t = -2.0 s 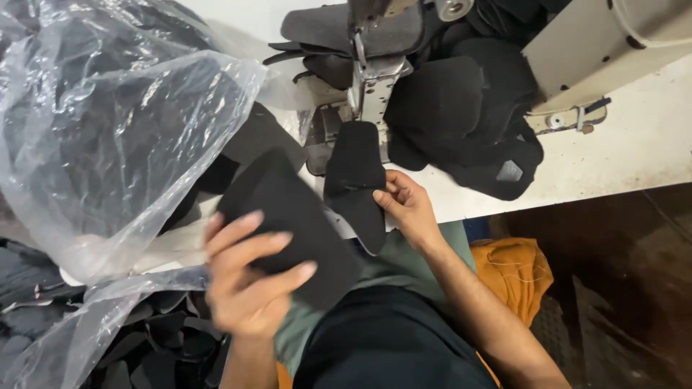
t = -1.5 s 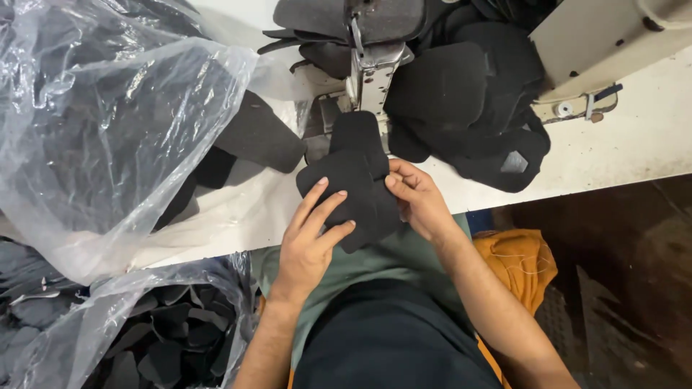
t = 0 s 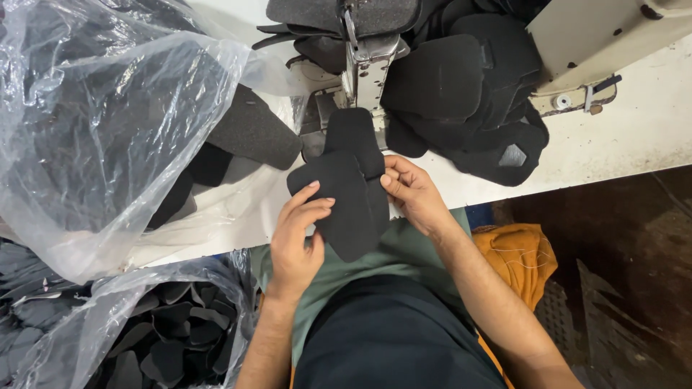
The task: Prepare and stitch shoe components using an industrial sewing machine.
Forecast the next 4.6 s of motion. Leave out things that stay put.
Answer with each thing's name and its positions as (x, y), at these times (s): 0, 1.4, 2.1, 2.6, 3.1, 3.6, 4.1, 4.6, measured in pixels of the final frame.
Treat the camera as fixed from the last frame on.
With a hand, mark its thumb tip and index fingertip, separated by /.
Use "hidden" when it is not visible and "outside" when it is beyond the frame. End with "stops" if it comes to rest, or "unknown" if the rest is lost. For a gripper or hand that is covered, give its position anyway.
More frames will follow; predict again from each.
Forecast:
light grey fabric lining piece: (339, 205) (354, 164) (330, 164) (331, 166) (332, 170) (331, 135) (314, 54) (318, 48)
black shoe tongue piece: (353, 143) (339, 135) hidden hidden hidden hidden hidden hidden
left hand: (317, 224)/(321, 209) (325, 191)/(275, 150) (329, 205)/(321, 184) (336, 204)/(328, 185) (335, 207)/(328, 189) (337, 186)/(339, 154) (319, 98)/(315, 44) (316, 93)/(319, 52)
right hand: (383, 177)/(371, 165) (384, 172)/(374, 173) (370, 177)/(360, 174) (368, 178)/(358, 171) (363, 183)/(358, 176) (377, 157)/(371, 141) (367, 68)/(395, 9) outside

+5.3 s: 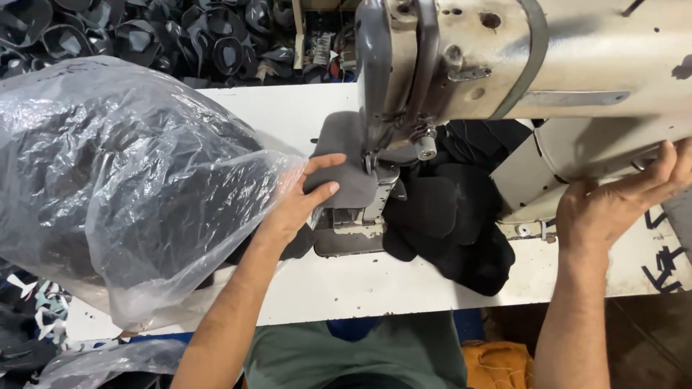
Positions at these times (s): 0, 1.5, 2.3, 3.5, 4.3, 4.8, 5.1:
light grey fabric lining piece: (343, 161) (320, 173) (322, 188) (341, 177) (330, 152) stops
dark grey fabric lining piece: (273, 232) (273, 232) (273, 232) (273, 232) (273, 232) (274, 249) (321, 262)
black shoe tongue piece with logo: (422, 205) (422, 205) (422, 205) (422, 205) (402, 227) (399, 262) (362, 262)
left hand: (338, 189)/(343, 161) (352, 195)/(343, 173) (364, 234)/(336, 189) (404, 232)/(366, 187) (305, 269)/(289, 248) (272, 256)/(248, 246) (312, 293)/(310, 278)
right hand: (597, 172)/(661, 147) (598, 187)/(654, 150) (600, 186)/(655, 154) (576, 166)/(630, 166) (413, 237)/(423, 198) (420, 268)/(427, 256) (380, 281)/(376, 261)

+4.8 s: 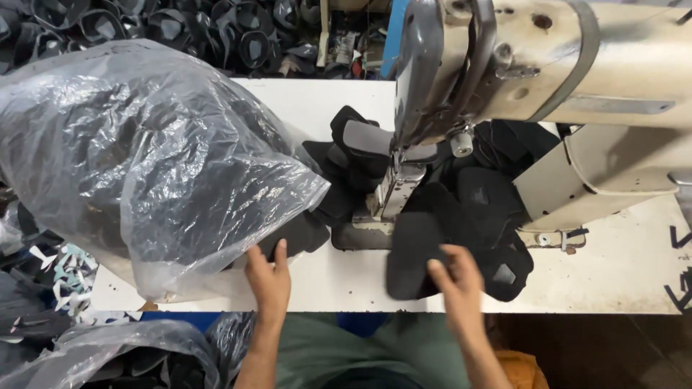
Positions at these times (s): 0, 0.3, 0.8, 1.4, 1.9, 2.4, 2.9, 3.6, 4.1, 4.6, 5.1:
dark grey fabric lining piece: (290, 236) (337, 250) (364, 248) (340, 258) (311, 239) (363, 249) (363, 248) (364, 164) (364, 159) (364, 150) (354, 133)
black shoe tongue piece with logo: (414, 255) (375, 254) (386, 253) (355, 260) (371, 250) hidden hidden hidden hidden hidden hidden
left hand: (287, 243)/(264, 232) (327, 280)/(326, 265) (365, 277)/(365, 260) (382, 291)/(354, 270) (324, 265)/(315, 249) (364, 278)/(362, 261) (366, 280)/(364, 261) (363, 200)/(365, 168) (356, 190)/(364, 163) (359, 180)/(366, 152) (360, 168)/(360, 140)
right hand: (434, 263)/(441, 251) (392, 275)/(389, 255) (397, 267)/(388, 252) (379, 280)/(366, 274) (390, 265)/(387, 263) (395, 268)/(385, 257) (388, 265)/(382, 258) (395, 181)/(411, 146) (612, 183)/(645, 157) (616, 185)/(679, 158) (625, 186)/(679, 160)

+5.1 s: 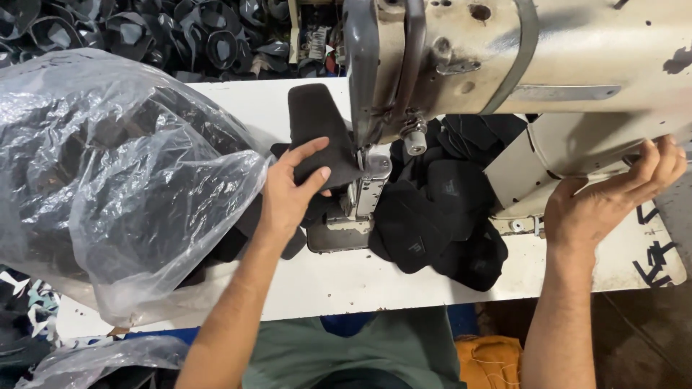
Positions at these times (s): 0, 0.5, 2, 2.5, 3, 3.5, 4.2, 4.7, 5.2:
dark grey fabric lining piece: (322, 138) (313, 186) (314, 184) (309, 159) (315, 179) (331, 198) (330, 149) (333, 142) (333, 142)
black shoe tongue piece with logo: (409, 227) (409, 227) (409, 227) (409, 227) (409, 227) (409, 227) (409, 227) (396, 236) (360, 266)
left hand: (330, 173)/(329, 144) (344, 216)/(331, 188) (342, 210)/(330, 181) (345, 185)/(330, 158) (352, 218)/(327, 180) (382, 252)/(356, 208) (335, 183)/(329, 154) (315, 245)/(295, 222) (256, 241)/(241, 234)
right hand: (595, 177)/(643, 150) (590, 192)/(641, 153) (583, 181)/(640, 158) (583, 181)/(637, 152) (583, 185)/(642, 159) (590, 189)/(638, 158) (570, 189)/(625, 165) (411, 258)/(423, 227) (387, 277)/(392, 256)

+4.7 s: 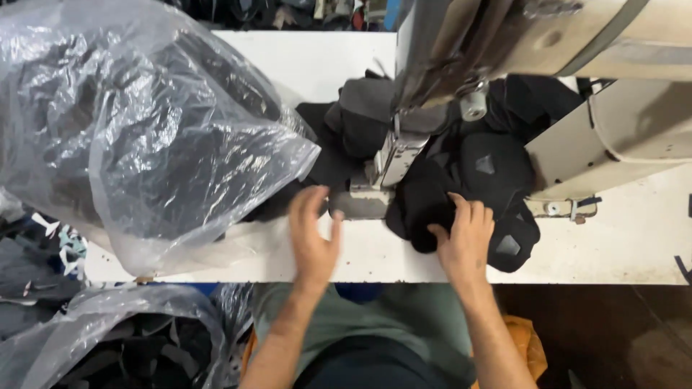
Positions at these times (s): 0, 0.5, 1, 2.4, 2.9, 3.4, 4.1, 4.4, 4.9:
dark grey fabric lining piece: hidden (291, 208) (366, 222) (361, 164) (365, 128) (362, 121) (349, 102) (335, 139) (337, 139)
black shoe tongue piece with logo: (425, 205) (382, 234) (344, 228) hidden hidden hidden hidden hidden hidden
left hand: (339, 210)/(319, 184) (277, 202)/(262, 194) (357, 254)/(357, 232) (366, 203)/(365, 171) (358, 165)/(363, 135) (356, 155)/(363, 126) (357, 140)/(356, 109) (360, 173)/(353, 147) (371, 167)/(362, 141)
right hand: (436, 229)/(453, 197) (409, 247)/(414, 227) (387, 247)/(385, 229) (394, 182)/(403, 138) (433, 159)/(447, 119) (624, 151)/outside (645, 163)/outside (645, 145)/outside (639, 150)/outside

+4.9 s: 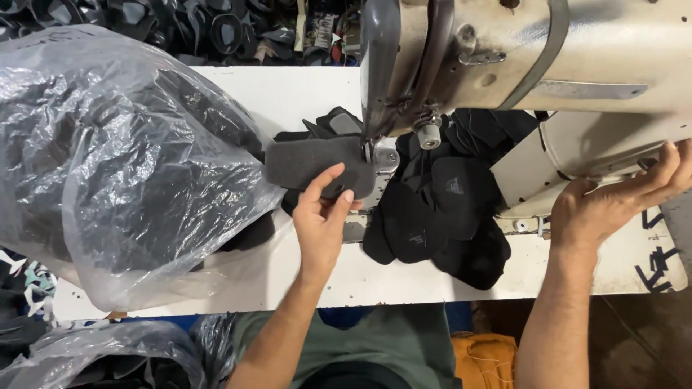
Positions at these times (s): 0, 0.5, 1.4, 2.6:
dark grey fabric lining piece: (319, 165) (313, 152) (338, 184) (350, 134)
left hand: (350, 193)/(342, 168) (351, 178)/(341, 150) (399, 240)/(364, 190) (281, 238)/(268, 220)
right hand: (598, 173)/(660, 146) (595, 162)/(658, 143) (603, 180)/(660, 146) (399, 249)/(418, 211)

